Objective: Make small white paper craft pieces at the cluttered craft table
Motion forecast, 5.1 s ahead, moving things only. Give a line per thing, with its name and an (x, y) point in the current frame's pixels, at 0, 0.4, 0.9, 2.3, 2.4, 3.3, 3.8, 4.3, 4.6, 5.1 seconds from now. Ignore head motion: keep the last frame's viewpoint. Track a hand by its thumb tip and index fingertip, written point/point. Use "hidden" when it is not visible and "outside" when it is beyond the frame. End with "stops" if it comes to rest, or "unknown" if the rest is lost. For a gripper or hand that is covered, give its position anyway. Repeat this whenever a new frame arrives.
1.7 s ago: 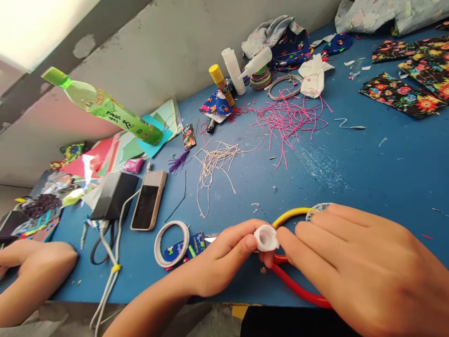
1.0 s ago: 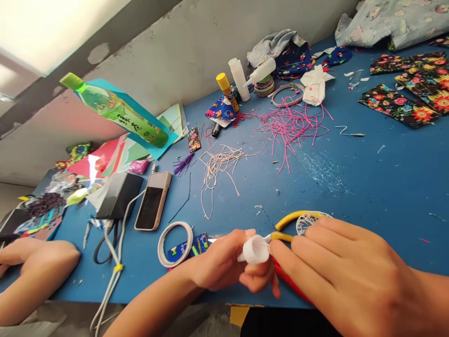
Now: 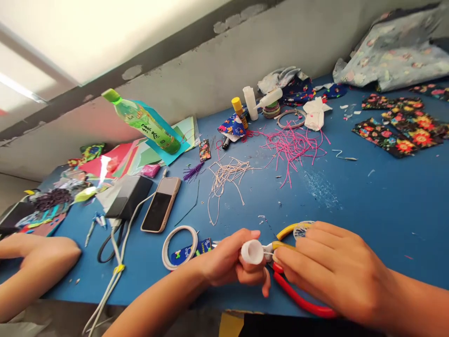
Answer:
small white nozzle cap: (253, 252) (249, 222) hidden (243, 171) stops
white glue stick tube: (250, 103) (250, 103) (250, 103) (250, 103) (254, 99) (247, 107) (290, 213) (279, 213) (282, 230) (283, 230)
miniature round lace fan with thin handle: (302, 231) (294, 230) (299, 209) (341, 170) (342, 170) hidden hidden (368, 168) stops
left hand: (264, 229)/(237, 260) (244, 205)/(245, 237) (242, 152)/(238, 144) (259, 132)/(257, 125) (259, 106)/(255, 98) (250, 115)/(237, 109) (277, 243)/(280, 205) (276, 233)/(276, 207) (279, 252)/(279, 224) (276, 250)/(274, 221)
right hand: (286, 270)/(280, 263) (288, 227)/(286, 228) (289, 205)/(289, 210) (317, 165)/(313, 174) (316, 164)/(315, 173) (342, 147)/(347, 139) (341, 146)/(346, 134) (285, 229)/(282, 204) (285, 242)/(278, 222) (291, 245)/(282, 221)

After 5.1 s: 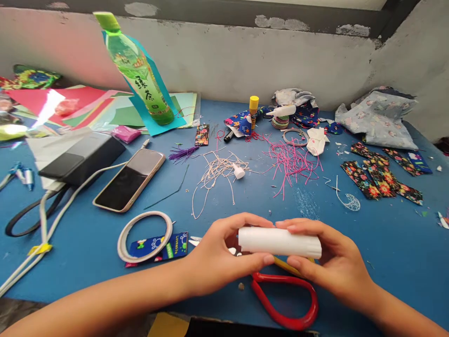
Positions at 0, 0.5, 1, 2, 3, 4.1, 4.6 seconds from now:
white glue stick tube: (280, 242) (287, 237) (294, 222) (269, 240) (271, 260) (268, 255) (272, 271)
miniature round lace fan with thin handle: (351, 201) (351, 201) (351, 201) (351, 201) hidden (338, 221) hidden
left hand: (275, 262)/(273, 232) (268, 250)/(268, 227) (263, 238)/(262, 215) (274, 291)/(263, 200) (272, 292)/(279, 225) (275, 301)/(276, 220) (267, 327)/(278, 226)
right hand: (287, 259)/(288, 235) (297, 252)/(299, 236) (313, 229)/(304, 206) (268, 290)/(281, 255) (334, 196)/(338, 188) (322, 199)/(309, 198) (300, 225)/(290, 233)

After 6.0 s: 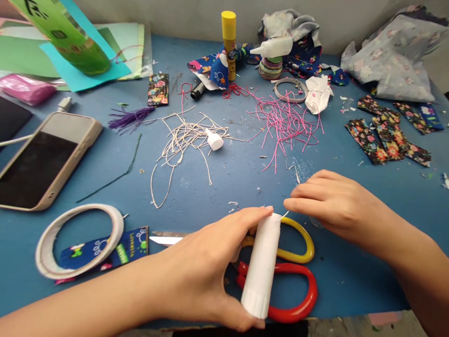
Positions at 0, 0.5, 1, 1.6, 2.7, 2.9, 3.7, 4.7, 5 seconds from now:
white glue stick tube: (262, 265) (262, 265) (260, 266) (261, 269) (263, 259) (266, 260) (280, 268) (263, 264) (264, 264)
miniature round lace fan with thin handle: (317, 220) (317, 222) (312, 228) (311, 230) (335, 201) (370, 167) (410, 160) stops
left hand: (257, 321)/(272, 210) (257, 330)/(268, 206) (253, 332)/(276, 212) (246, 322)/(279, 216) (252, 311)/(271, 208) (263, 331)/(274, 213) (271, 313)/(270, 238) (241, 262)/(255, 253) (244, 258)/(253, 252)
right hand: (301, 204)/(289, 211) (303, 202)/(290, 212) (300, 206)/(289, 215) (288, 210)/(278, 220) (324, 181)/(304, 187) (370, 139)/(356, 149) (299, 231)/(259, 194) (267, 270)/(257, 206) (267, 268)/(257, 206)

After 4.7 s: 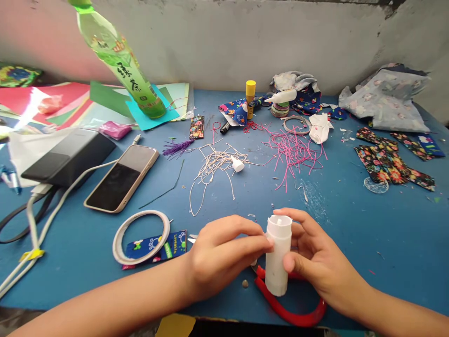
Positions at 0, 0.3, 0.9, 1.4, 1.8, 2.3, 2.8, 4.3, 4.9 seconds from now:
white glue stick tube: (278, 255) (279, 255) (283, 268) (280, 280) (280, 277) (278, 254) (278, 262) (282, 272) (297, 283)
left hand: (264, 250)/(272, 247) (266, 247)/(271, 247) (262, 239)/(270, 242) (262, 245)/(265, 249) (266, 255)/(270, 253) (259, 245)/(271, 243) (264, 242)/(269, 245) (264, 246)/(274, 247) (272, 249)/(275, 260)
right hand: (281, 255)/(272, 217) (281, 254)/(271, 216) (287, 258)/(271, 218) (282, 254)/(260, 229) (287, 256)/(267, 226) (279, 254)/(274, 217) (279, 253)/(272, 220) (283, 243)/(264, 221) (288, 239)/(265, 236)

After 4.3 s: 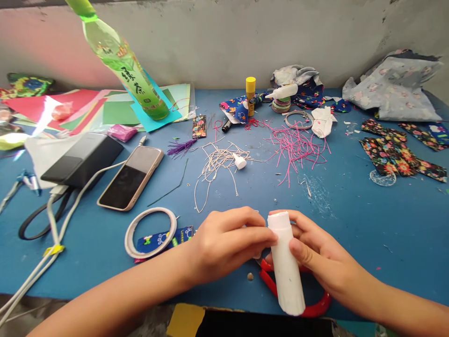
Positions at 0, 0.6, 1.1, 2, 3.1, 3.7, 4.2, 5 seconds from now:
white glue stick tube: (286, 263) (300, 273) (300, 272) (301, 267) (286, 238) (285, 232) (281, 235) (285, 231)
left hand: (267, 238)/(277, 239) (275, 241)/(278, 251) (271, 246)/(283, 246) (268, 272)/(287, 276) (273, 228)/(280, 230) (279, 252)/(280, 215) (269, 238)/(280, 240) (273, 234)/(281, 228)
right hand: (286, 235)/(267, 215) (291, 231)/(269, 229) (291, 234)/(269, 242) (296, 241)/(265, 237) (290, 237)/(283, 212) (288, 245)/(285, 216) (275, 257)/(281, 235) (280, 245)/(285, 226)

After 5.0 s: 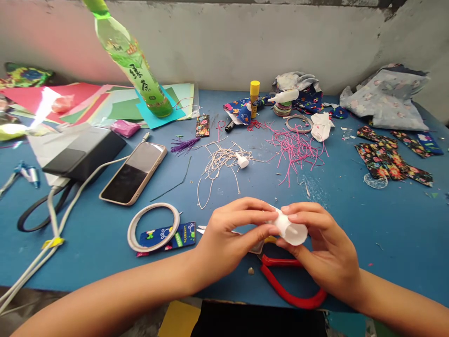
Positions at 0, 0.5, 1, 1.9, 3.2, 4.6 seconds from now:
white glue stick tube: (288, 226) (278, 218) (277, 222) (271, 220) (278, 238) (275, 220)
left hand: (276, 228)/(284, 222) (270, 224)/(276, 227) (269, 229)/(283, 232) (269, 232)/(284, 241) (273, 231)/(283, 234) (274, 239)/(282, 238)
right hand: (281, 239)/(288, 220) (292, 240)/(292, 233) (286, 242)/(289, 236) (288, 247)/(278, 254) (296, 245)/(282, 245) (298, 259)/(283, 263)

